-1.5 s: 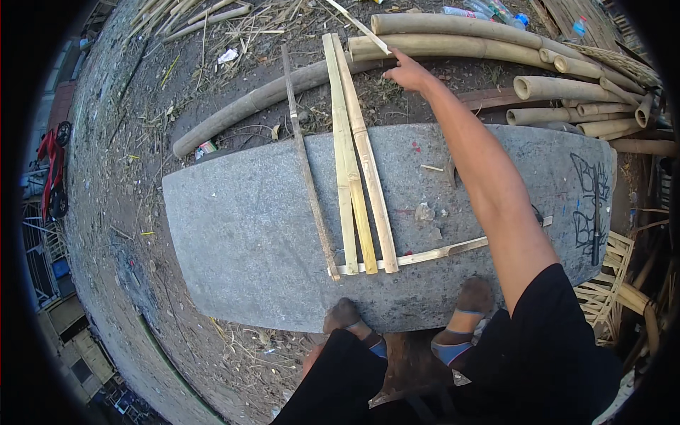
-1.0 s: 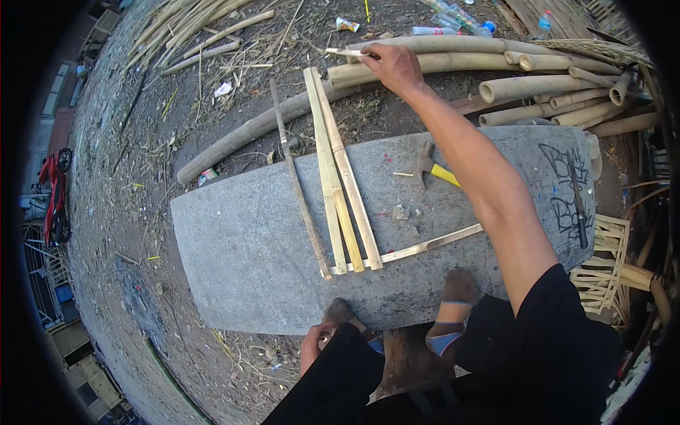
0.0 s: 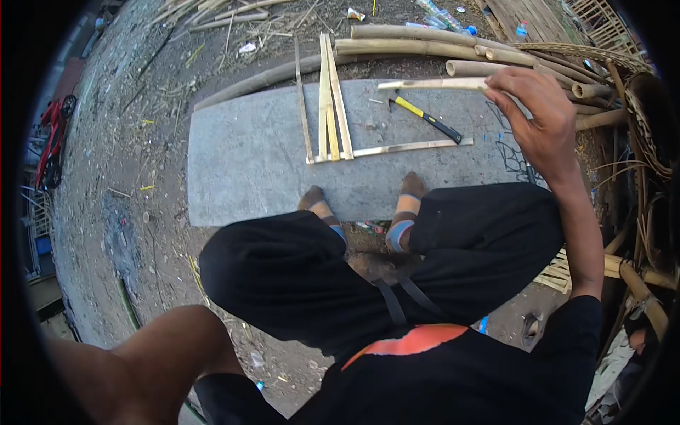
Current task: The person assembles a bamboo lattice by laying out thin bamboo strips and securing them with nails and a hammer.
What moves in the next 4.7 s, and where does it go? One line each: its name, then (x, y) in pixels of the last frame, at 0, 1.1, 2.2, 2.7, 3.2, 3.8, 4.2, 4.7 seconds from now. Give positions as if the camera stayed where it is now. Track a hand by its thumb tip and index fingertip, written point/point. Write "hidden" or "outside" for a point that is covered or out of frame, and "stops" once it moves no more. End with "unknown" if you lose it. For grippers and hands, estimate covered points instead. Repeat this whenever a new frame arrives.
single pale bamboo strip: (441, 84) (417, 77) (390, 83) stops
right hand: (492, 100)/(494, 89) (502, 107)/(505, 92) (462, 120)/(463, 102) (463, 123)/(463, 103) (457, 122)/(458, 104) stops

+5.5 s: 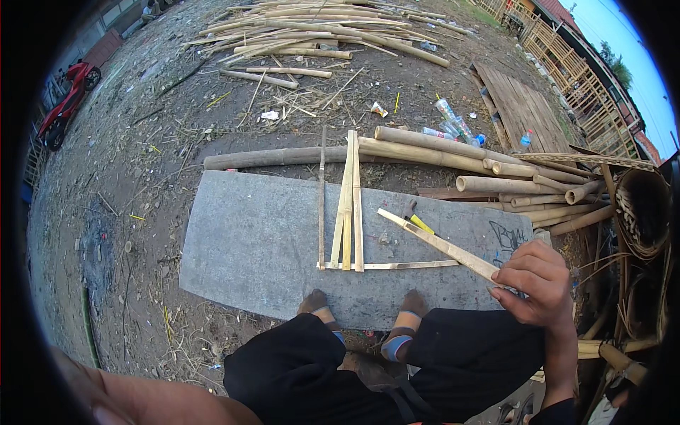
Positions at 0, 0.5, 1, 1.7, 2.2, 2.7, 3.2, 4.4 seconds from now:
single pale bamboo strip: (444, 245) (448, 246) (441, 243) (464, 227) (462, 231) (467, 232) (469, 242) (327, 218)
left hand: (193, 355)/(168, 333) (200, 350)/(177, 326) (185, 362)/(159, 341) (182, 404)/(150, 386) unknown
right hand: (491, 290)/(500, 278) (495, 288)/(504, 276) (492, 286)/(502, 276) (521, 252)/(531, 242) (515, 265)/(527, 256) (521, 260)/(532, 251) (505, 262)/(511, 255) (424, 248)/(419, 243)

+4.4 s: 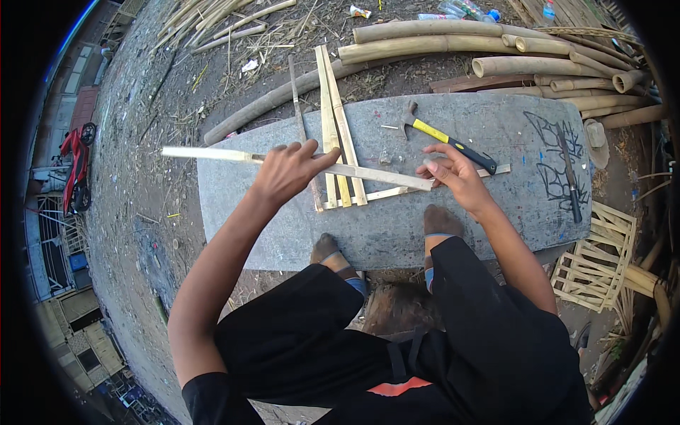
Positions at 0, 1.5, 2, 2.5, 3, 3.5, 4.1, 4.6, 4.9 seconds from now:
single pale bamboo strip: (292, 163) (262, 215) (285, 90) (261, 196) (305, 213) (277, 200) (275, 247) (272, 241) (266, 224)
partly nailed bamboo lattice frame: (337, 149) (333, 113) (311, 123) (396, 25) (338, 101) (313, 141) (315, 142) (306, 136) (306, 142)
left hand: (311, 161)/(334, 149) (250, 205)/(253, 190) (330, 145)/(321, 143) (280, 199)/(270, 186) (310, 216)/(298, 209) (285, 205)/(275, 199) (282, 247)/(274, 233) (282, 239)/(277, 219) (278, 225)/(281, 205)
right hand: (429, 165)/(426, 158) (423, 167)/(428, 158) (408, 183)/(411, 173) (485, 124)/(470, 131) (430, 157)/(419, 167) (390, 178)/(387, 186) (394, 175)/(396, 160) (365, 194)/(372, 176) (370, 218)/(377, 203)

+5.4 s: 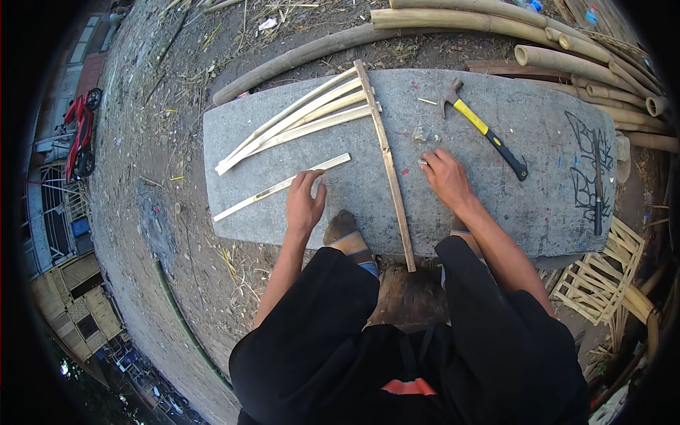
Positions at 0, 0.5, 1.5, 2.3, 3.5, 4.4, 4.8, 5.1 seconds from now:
partly nailed bamboo lattice frame: (331, 110) (340, 117) (349, 119) stops
claw hammer with yellow and black handle: (484, 130) (484, 130) (482, 128) (461, 119) (413, 126) (387, 108) (393, 108) (392, 101)
left hand: (327, 186)/(323, 171) (406, 201)/(393, 187) (401, 160)/(394, 148) (403, 160)/(396, 152) (401, 166)/(396, 152) (403, 162)/(396, 153) stops
right hand: (425, 167)/(424, 156) (393, 153)/(392, 147) (498, 163)/(506, 139) (474, 159)/(471, 135) (411, 69)/(418, 74) (356, 52)/(371, 48) (372, 50)/(383, 54) (367, 46)/(379, 50)

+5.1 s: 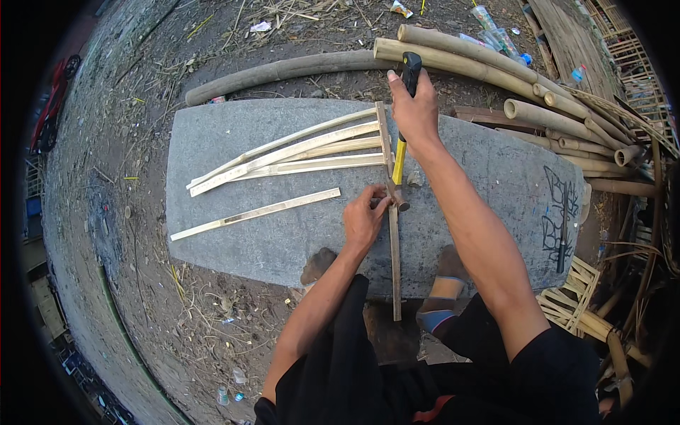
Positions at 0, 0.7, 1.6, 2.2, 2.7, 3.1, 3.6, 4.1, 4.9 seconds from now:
partly nailed bamboo lattice frame: (343, 146) (345, 151) (345, 152) hidden hidden hidden (342, 155) (354, 154) (354, 154)
claw hammer with yellow and black handle: (403, 141) (407, 160) (410, 170) (412, 177) (415, 184) (419, 188) (439, 210) (479, 172) (431, 176)
left hand: (390, 199)/(381, 190) (400, 247)/(380, 222) (390, 227)/(391, 157) unknown
right hand: (391, 78)/(399, 84) (403, 94)/(408, 101) (417, 101)/(420, 97) (427, 115)/(427, 110) (437, 127)/(441, 136) (445, 143)/(446, 145) (483, 197)/(483, 202) (502, 118)/(497, 134) (412, 185)/(417, 176)

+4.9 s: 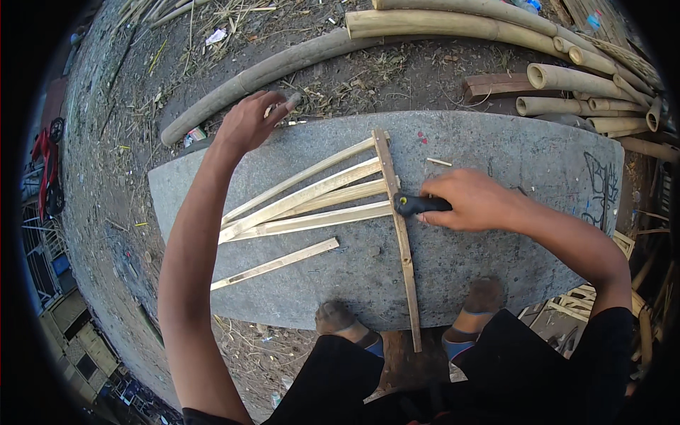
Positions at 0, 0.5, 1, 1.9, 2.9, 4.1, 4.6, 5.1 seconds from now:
single pale bamboo strip: (271, 266) (271, 266) (271, 266) (271, 266) (271, 266) (271, 266) (260, 265) (248, 292)
claw hammer with yellow and black handle: (452, 204) (473, 221) (473, 221) (473, 221) (473, 221) (473, 221) (473, 221) (469, 212)
left hand: (290, 110)/(282, 105) (321, 107)/(309, 118) (314, 113)/(305, 123) (314, 117)/(306, 125) (304, 100)/(299, 92) (282, 301)/(274, 285) (276, 265)/(271, 254) (245, 294)/(246, 281)
right hand: (428, 219)/(434, 201) (446, 93)/(449, 87) (426, 109)/(425, 103) (394, 133)/(396, 129) (383, 132)/(380, 126) (404, 236)/(403, 221) (538, 246)/(532, 222) (403, 208)/(409, 183)

